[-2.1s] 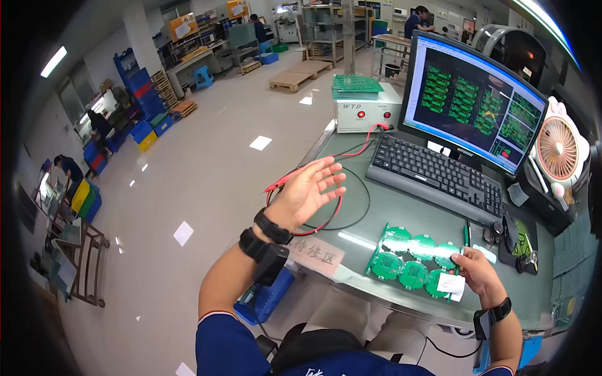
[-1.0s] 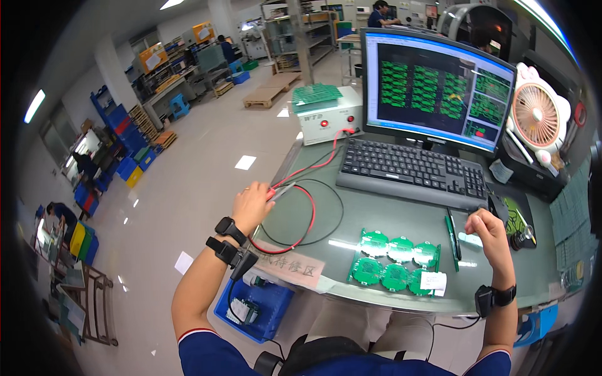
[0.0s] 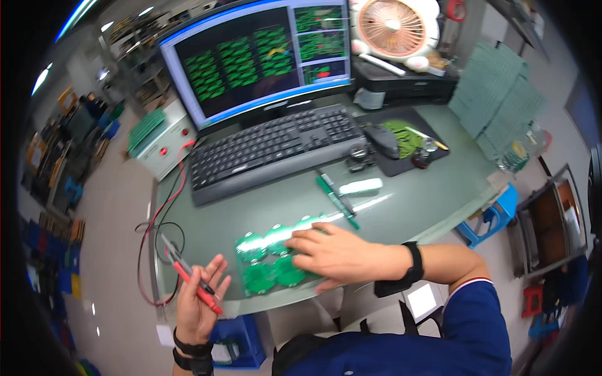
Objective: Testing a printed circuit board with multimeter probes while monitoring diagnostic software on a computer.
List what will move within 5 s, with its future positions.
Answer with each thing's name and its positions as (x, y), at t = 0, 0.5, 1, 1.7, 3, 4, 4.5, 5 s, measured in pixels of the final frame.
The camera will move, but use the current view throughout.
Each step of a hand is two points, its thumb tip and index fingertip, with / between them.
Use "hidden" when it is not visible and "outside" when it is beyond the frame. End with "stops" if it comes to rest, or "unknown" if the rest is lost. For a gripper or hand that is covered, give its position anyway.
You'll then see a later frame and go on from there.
green circuit board panel with white label: (282, 256) (300, 249) stops
red test probe: (196, 286) (193, 267) (220, 251) (241, 190) (284, 221) (275, 231) stops
gray test probe: (184, 264) (177, 244) (208, 237) (216, 188) (269, 216) (277, 218) stops
white and yellow craft knife: (426, 138) (426, 138) (411, 136) (438, 135) (402, 151) (389, 153) stops
small magnifier with black base and clear top: (424, 153) (424, 153) (424, 153) (417, 155) (397, 114) stops
left hand: (192, 267)/(201, 279) (178, 239)/(189, 251) (208, 229)/(220, 236) (225, 186)/(237, 179) (300, 241)/(307, 236) (310, 240)/(318, 237) stops
right hand: (315, 286)/(299, 259) (371, 186)/(371, 170) (427, 143)/(423, 139) (420, 140)/(423, 131) (384, 126)/(382, 121) (376, 152)/(376, 133) stops

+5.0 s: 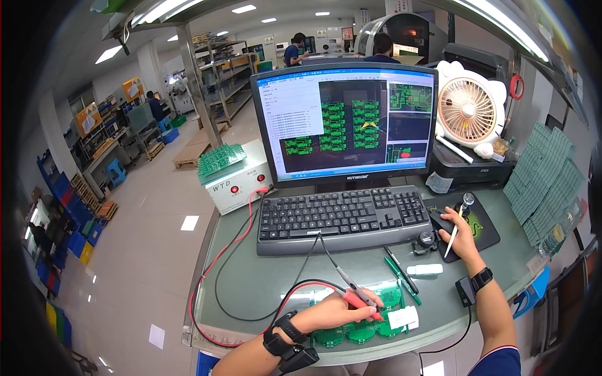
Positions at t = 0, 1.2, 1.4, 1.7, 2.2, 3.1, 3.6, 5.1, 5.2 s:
gray test probe: (356, 289) (355, 288) (355, 289) (356, 289) (353, 293) (346, 284) (343, 283) (348, 291) (350, 292)
white and yellow craft knife: (452, 237) (453, 235) (454, 236) (454, 236) (454, 237) (476, 223) (477, 220) (454, 209) (444, 205)
right hand: (442, 234)/(444, 217) (443, 233)/(445, 217) (444, 234)/(446, 217) (444, 233)/(446, 218) (442, 234)/(447, 214) (465, 194)/(464, 189) (470, 192)/(467, 188) (439, 185)/(433, 188) (428, 187)/(423, 192)

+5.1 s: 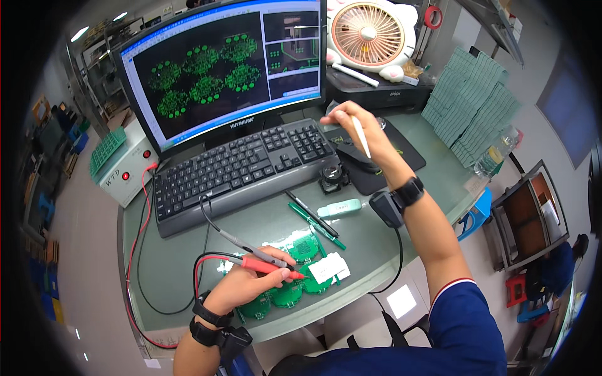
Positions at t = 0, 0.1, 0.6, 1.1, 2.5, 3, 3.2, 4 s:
red test probe: (270, 269) (271, 268) (271, 265) (271, 264) (206, 227) (207, 227) (211, 228) (195, 222)
gray test probe: (256, 252) (260, 252) (256, 248) (257, 247) (190, 216) (189, 213) (193, 214) (178, 211)
white and yellow craft knife: (360, 135) (348, 133) (325, 145) (332, 147) (365, 154) (366, 153) (373, 152) (319, 292)
left hand: (288, 273)/(290, 271) (287, 271)/(291, 270) (288, 270)/(291, 262) (289, 269)/(292, 264) (205, 212)/(222, 206) (206, 211)/(222, 207) (208, 212)/(225, 207) (189, 205)/(213, 199)
right hand: (336, 112)/(331, 117) (325, 116)/(322, 124) (308, 130)/(309, 130) (315, 130)/(318, 130) (348, 137)/(347, 137) (349, 136)/(348, 135) (353, 133)/(352, 132) (310, 308)/(291, 279)

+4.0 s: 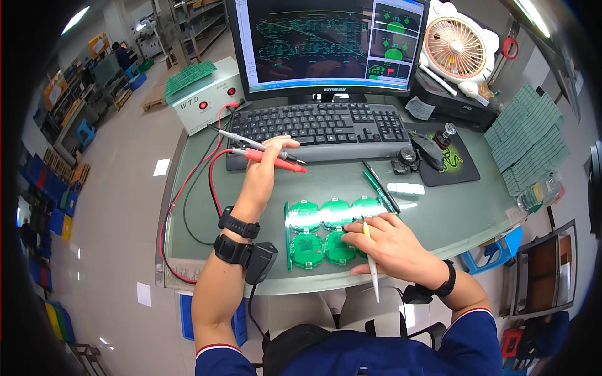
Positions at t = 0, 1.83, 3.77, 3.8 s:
green circuit board panel with white label: (337, 232) (317, 240) stops
red test probe: (273, 161) (260, 213) (262, 222) (262, 223)
gray test probe: (259, 146) (341, 208) (305, 195) (302, 200)
white and yellow craft knife: (371, 259) (365, 217) (348, 210) (350, 207)
left hand: (273, 143)/(296, 146) (287, 219)/(278, 215) (290, 228)/(296, 212) (288, 229)/(294, 215)
right hand: (356, 273)/(350, 239) (329, 211)/(338, 209) (309, 208)/(314, 196) (309, 204)/(315, 197)

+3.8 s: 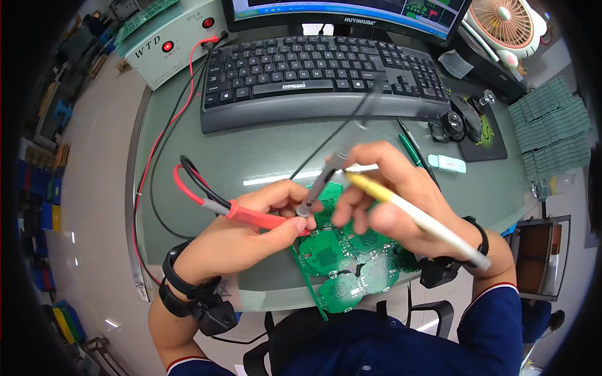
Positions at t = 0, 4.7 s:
gray test probe: (323, 181) (276, 162)
white and yellow craft knife: (414, 214) (377, 268)
left hand: (305, 229)/(311, 204) (307, 230)/(302, 212)
right hand: (361, 219)/(345, 180) (339, 260)/(341, 249)

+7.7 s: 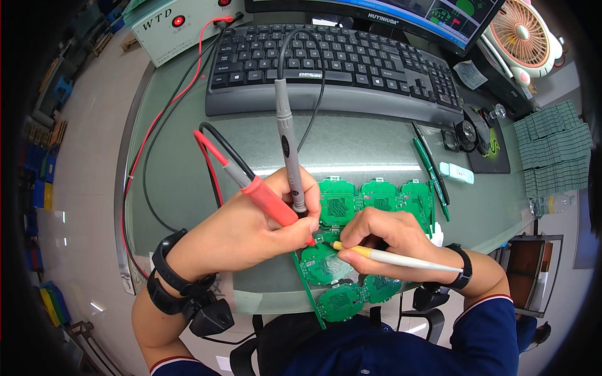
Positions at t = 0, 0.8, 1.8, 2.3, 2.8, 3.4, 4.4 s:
green circuit board panel with white label: (359, 275) (359, 275) (359, 275) (359, 275) (359, 275) (359, 275) (371, 265)
red test probe: (275, 208) hidden (285, 224) (260, 209) (260, 209) (260, 212) (354, 281)
gray test probe: (290, 150) hidden (361, 193) (392, 206) (392, 207) (393, 211) (366, 234)
white and yellow craft knife: (393, 258) (393, 258) (418, 237) (407, 235) (406, 237) (403, 240) (430, 272)
right hand: (342, 259)/(352, 246) (342, 256)/(356, 242) (351, 208)/(346, 198) (360, 222)/(371, 209) (358, 225)/(369, 211) (357, 228)/(369, 215) (421, 261)/(424, 261)

